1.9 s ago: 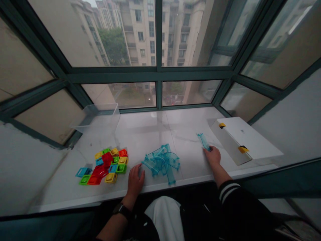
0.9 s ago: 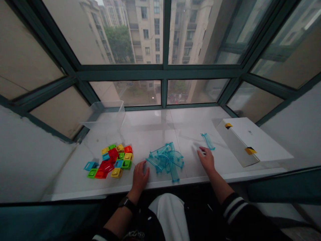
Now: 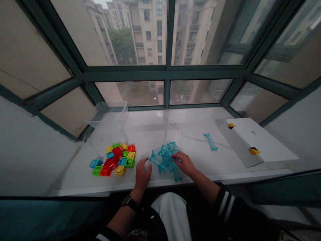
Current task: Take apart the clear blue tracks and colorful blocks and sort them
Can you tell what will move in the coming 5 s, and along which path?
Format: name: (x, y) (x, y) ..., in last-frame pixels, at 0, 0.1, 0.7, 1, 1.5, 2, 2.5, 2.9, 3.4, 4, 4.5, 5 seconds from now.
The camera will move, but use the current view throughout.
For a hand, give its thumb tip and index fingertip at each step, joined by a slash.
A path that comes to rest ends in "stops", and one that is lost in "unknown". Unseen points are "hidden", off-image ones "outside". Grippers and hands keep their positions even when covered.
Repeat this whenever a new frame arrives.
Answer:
clear blue curved track: hidden hidden hidden hidden (172, 151) (168, 148) (180, 141) (197, 140) stops
clear blue straight track: (157, 163) (157, 163) (161, 159) (163, 154) (161, 150) stops
left hand: (150, 164)/(148, 159) (152, 163)/(151, 157) (160, 155)/(160, 153) (158, 155)/(159, 154) (157, 157)/(156, 152) (164, 161)/(166, 156) (165, 161)/(167, 156) (156, 159)/(158, 155) (155, 160)/(157, 158) (155, 162)/(156, 160) (155, 163)/(157, 161) (158, 166)/(157, 162)
right hand: (173, 159)/(170, 158) (173, 159)/(171, 158) (173, 161)/(172, 160) (175, 159)/(174, 159) (175, 158)/(174, 157) (174, 158)/(171, 157) (186, 154)/(184, 153) (201, 148)/(199, 147) (200, 149)/(198, 148) (188, 159)/(188, 151) (180, 166)/(177, 154) (175, 165)/(173, 156)

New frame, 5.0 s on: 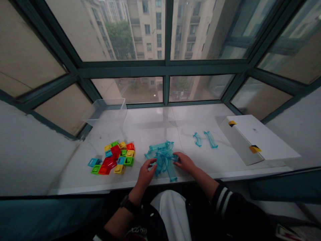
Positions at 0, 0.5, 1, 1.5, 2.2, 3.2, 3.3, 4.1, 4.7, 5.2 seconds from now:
clear blue wavy track: (167, 156) (167, 157) (168, 156) (165, 160) (166, 159) (211, 137) stops
left hand: (157, 165)/(157, 160) (173, 184)/(176, 171) (173, 178)/(174, 168) (152, 154)/(152, 150) (155, 162)/(154, 154) (144, 167)/(143, 162) stops
right hand: (174, 163)/(172, 155) (172, 162)/(172, 155) (177, 160)/(174, 157) (174, 167)/(171, 160) (177, 164)/(176, 155) (213, 141)/(218, 140) (212, 141)/(217, 141) (212, 145)/(217, 143) (211, 146)/(217, 143) (207, 155)/(208, 154)

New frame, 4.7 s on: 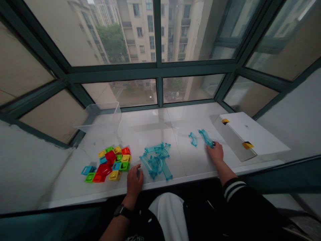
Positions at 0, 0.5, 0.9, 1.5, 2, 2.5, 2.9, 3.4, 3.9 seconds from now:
clear blue straight track: (146, 163) (146, 163) (146, 163) (145, 163) (142, 165) (141, 168) (137, 166) (147, 156) (165, 152)
left hand: (141, 171)/(141, 166) (142, 170)/(142, 166) (146, 165)/(148, 170) (149, 166)/(150, 171) (143, 168)/(145, 170) (136, 173)/(140, 173) (132, 169)/(135, 165) (148, 163)/(145, 155) (166, 161)/(163, 152)
right hand: (207, 144)/(213, 142) (203, 154)/(204, 153) (174, 165)/(172, 160) (159, 177)/(154, 165) (160, 175)/(156, 166) (160, 174)/(156, 166) (159, 174)/(155, 166) (161, 170)/(158, 158) (169, 165)/(166, 162)

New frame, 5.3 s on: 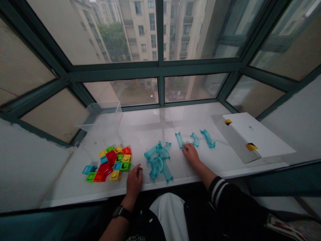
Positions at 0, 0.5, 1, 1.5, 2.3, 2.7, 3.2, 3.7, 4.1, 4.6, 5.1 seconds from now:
clear blue straight track: (153, 150) (153, 150) (153, 150) (153, 150) (153, 150) (153, 150) (152, 150) (144, 154) (143, 159) (146, 156) (160, 155)
clear blue straight track: (153, 151) (153, 151) (153, 151) (153, 151) (153, 151) (153, 151) (153, 152) (144, 156) (145, 161) (142, 163) (142, 163)
left hand: (140, 171)/(141, 165) (141, 171)/(142, 166) (141, 171)/(142, 166) (141, 172)/(142, 166) (142, 170)/(143, 164) (147, 157)/(146, 150) (146, 155)/(148, 153) (138, 158)/(139, 156) (136, 163)/(138, 160) (152, 167)/(150, 160) (164, 168)/(161, 161)
right hand: (183, 149)/(182, 146) (179, 146)/(181, 146) (179, 147)/(180, 145) (183, 153)/(181, 148) (179, 163)/(176, 159) (170, 175)/(166, 164) (171, 173)/(168, 161) (171, 172)/(168, 161) (171, 172)/(168, 162) (171, 168)/(169, 159) (165, 170)/(161, 167)

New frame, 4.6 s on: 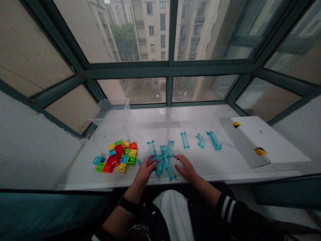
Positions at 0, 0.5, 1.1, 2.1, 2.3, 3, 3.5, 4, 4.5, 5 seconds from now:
clear blue straight track: (152, 151) (165, 151) (173, 148) (184, 138) stops
clear blue straight track: (145, 160) (145, 160) (145, 160) (145, 160) (145, 160) (145, 160) (145, 160) (145, 160) (148, 157) (150, 154)
left hand: (157, 162)/(155, 156) (168, 164)/(165, 158) (172, 166)/(172, 159) (148, 168)/(150, 165) (148, 168)/(150, 166) (149, 168)/(151, 167) (149, 168)/(152, 168) (150, 168)/(151, 166) (147, 161)/(147, 154) (149, 157)/(149, 151)
right hand: (175, 165)/(173, 157) (169, 166)/(165, 163) (179, 158)/(175, 156) (190, 146)/(186, 143) (189, 146)/(186, 143) (189, 146)/(186, 144) (189, 147)/(185, 145) (188, 152)/(185, 149) (184, 161)/(181, 160) (184, 161)/(181, 160)

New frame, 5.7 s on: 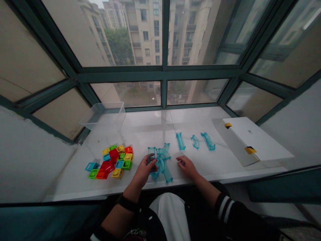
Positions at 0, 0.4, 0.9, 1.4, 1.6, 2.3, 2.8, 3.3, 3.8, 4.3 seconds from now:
clear blue straight track: (151, 157) (158, 155) (159, 152) (170, 148) (173, 148) (180, 140) stops
left hand: (156, 159)/(154, 155) (156, 155)/(159, 152) (159, 155)/(161, 151) (169, 161)/(169, 155) (174, 165)/(174, 157) (147, 169)/(145, 162) (147, 169)/(146, 163) stops
right hand: (179, 163)/(176, 160) (165, 171)/(162, 163) (167, 167)/(164, 166) (176, 159)/(175, 158) (179, 158)/(177, 158) (188, 147)/(186, 146) (186, 146)/(184, 145) stops

